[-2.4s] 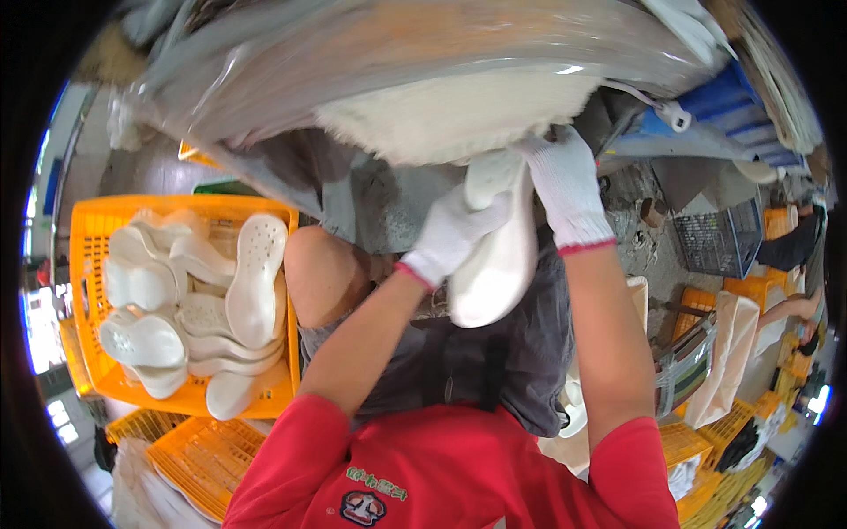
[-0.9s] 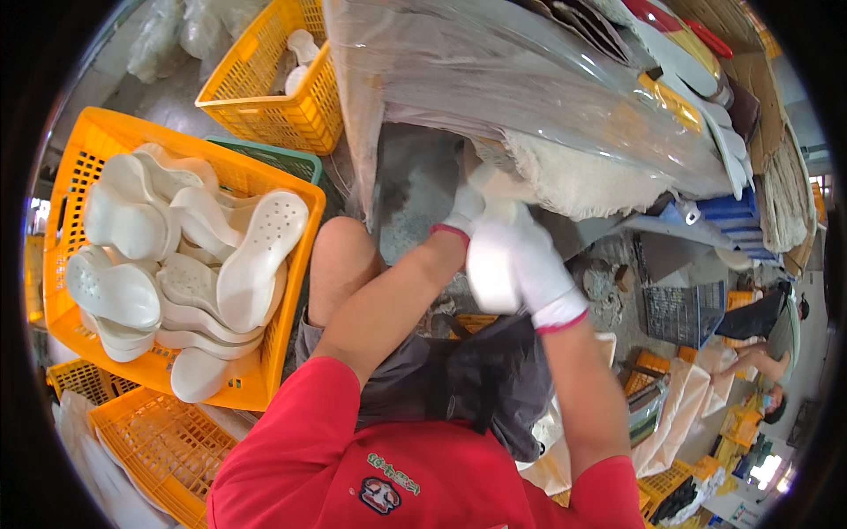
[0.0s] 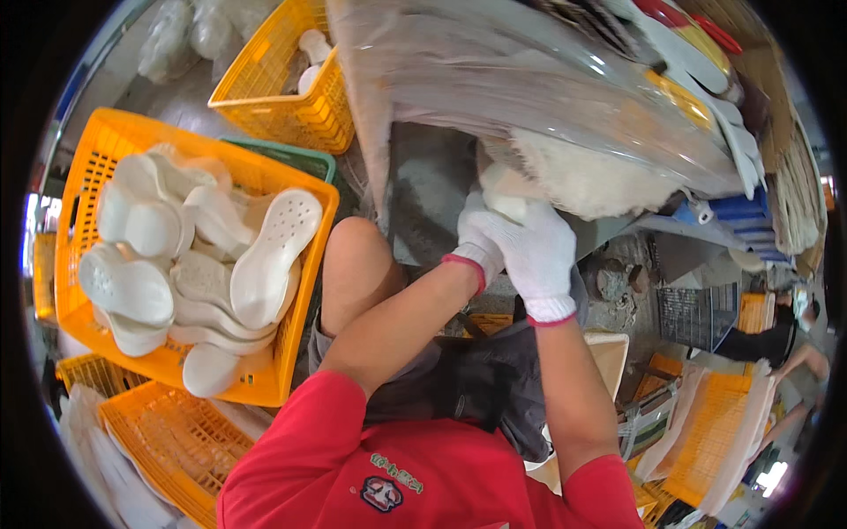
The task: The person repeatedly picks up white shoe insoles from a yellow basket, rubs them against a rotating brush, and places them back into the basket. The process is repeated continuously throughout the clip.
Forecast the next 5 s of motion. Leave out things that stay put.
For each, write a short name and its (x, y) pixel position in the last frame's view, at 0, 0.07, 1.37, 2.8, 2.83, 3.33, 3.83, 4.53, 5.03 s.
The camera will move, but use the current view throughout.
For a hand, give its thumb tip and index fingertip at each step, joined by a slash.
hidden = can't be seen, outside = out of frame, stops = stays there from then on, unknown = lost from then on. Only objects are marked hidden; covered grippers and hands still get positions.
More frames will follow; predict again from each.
white shoe insole: (506, 198) (506, 198) (530, 263) hidden hidden hidden hidden hidden hidden
white shoe insole: (273, 258) (273, 258) (273, 258) (525, 208) (516, 205) (528, 266) (525, 204) (555, 236) (507, 230)
left hand: (471, 179)/(490, 169) (473, 181)/(494, 172) (516, 186)/(523, 178) (526, 198)/(508, 173) (507, 194)/(482, 176) (551, 231)/(551, 214) (521, 202)/(482, 189) (548, 214)/(563, 221) (500, 170)/(524, 188)
right hand: (480, 223)/(508, 208) (487, 221)/(513, 201) (560, 315)/(547, 291) (595, 233)/(595, 210) (595, 226)/(591, 205) (558, 230)/(577, 205) (591, 214)/(607, 197) (566, 299)/(561, 272) (506, 260)/(519, 234)

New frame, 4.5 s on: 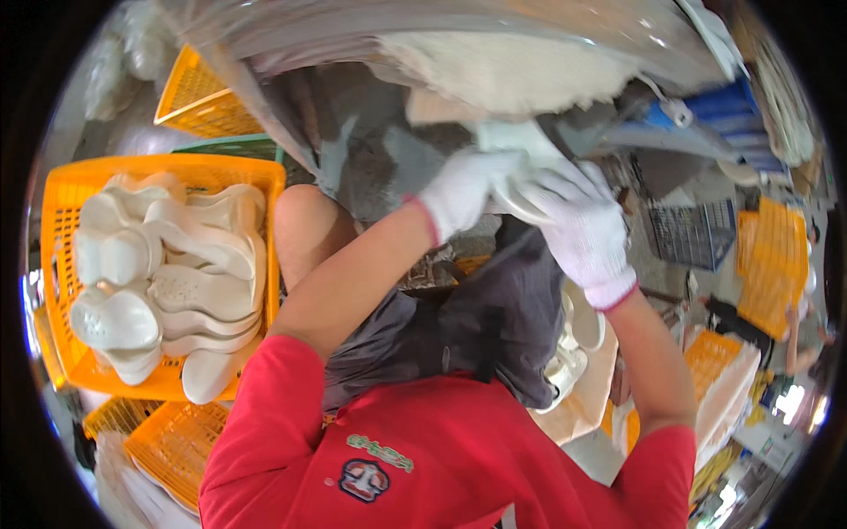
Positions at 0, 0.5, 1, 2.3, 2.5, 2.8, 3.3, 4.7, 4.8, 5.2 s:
white shoe insole: (519, 161) (465, 164) (463, 143) (500, 235) (490, 210) (476, 215) (459, 174) (453, 147) (458, 160) (465, 199)
left hand: (502, 138)/(523, 144) (442, 102)/(472, 116) (456, 146)/(440, 124) (389, 153)/(476, 148) (421, 143)/(464, 143) (416, 140)/(481, 162) (449, 113)/(476, 127) (431, 129)/(458, 121) (428, 126)/(469, 125) (431, 130)/(431, 128)
right hand: (537, 227)/(525, 197) (458, 195)/(467, 163) (443, 161)/(462, 148) (516, 303)/(527, 261) (507, 273)/(547, 228) (452, 302)/(496, 227) (436, 223)/(469, 184) (421, 181)/(458, 139) (424, 188)/(457, 138) (441, 202)/(464, 154)

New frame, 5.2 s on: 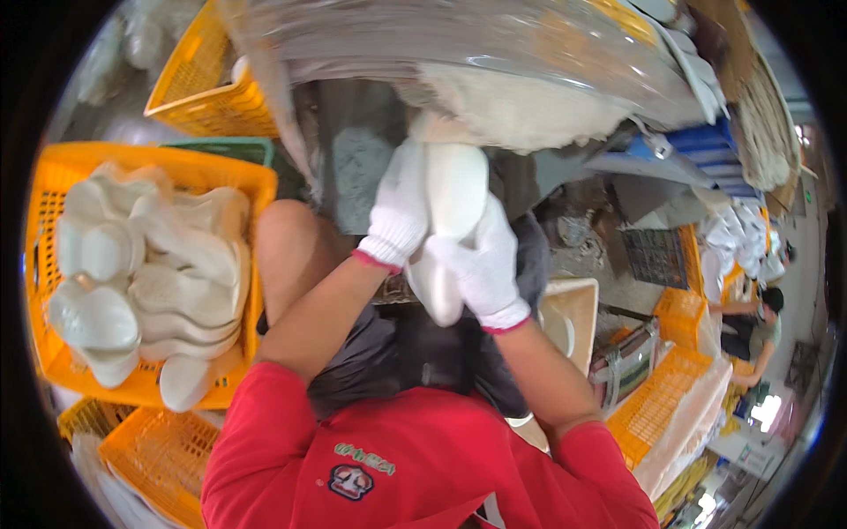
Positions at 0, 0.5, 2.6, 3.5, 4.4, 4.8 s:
white shoe insole: (185, 241) (185, 241) (547, 194) (517, 178) (528, 178) (450, 187)
left hand: (424, 150)/(422, 147) (410, 153)/(448, 161) (508, 164)/(507, 152) (505, 146)/(503, 154) (510, 157)/(511, 159) (414, 118)/(459, 126)
right hand: (432, 220)/(455, 175) (440, 299)/(456, 232) (575, 236)/(590, 201) (538, 215)/(607, 186) (525, 239)/(524, 188) (450, 221)/(457, 188)

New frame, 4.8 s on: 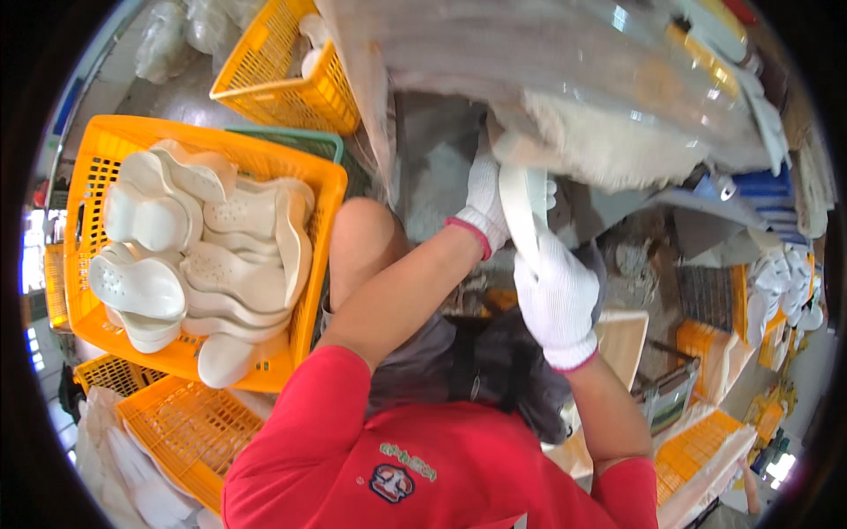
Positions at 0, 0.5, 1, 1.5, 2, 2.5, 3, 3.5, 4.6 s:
white shoe insole: (521, 205) (524, 183) (527, 189) (531, 253) (528, 231) (522, 184) (525, 217) (524, 235) (535, 241)
left hand: (492, 132)/(536, 145) (493, 139)/(518, 151) (506, 195)/(498, 175) (520, 137)/(547, 166) (499, 145)/(538, 153) (492, 152)/(513, 146) (501, 153)/(526, 159) (497, 155)/(523, 166) (483, 162)/(522, 168)
right hand: (523, 241)/(533, 210) (511, 203)/(528, 189) (520, 202)/(534, 192) (506, 254)/(521, 206) (508, 294)/(545, 250) (493, 208)/(522, 189) (507, 224)/(524, 185) (508, 294)/(528, 262) (550, 306)/(546, 262)

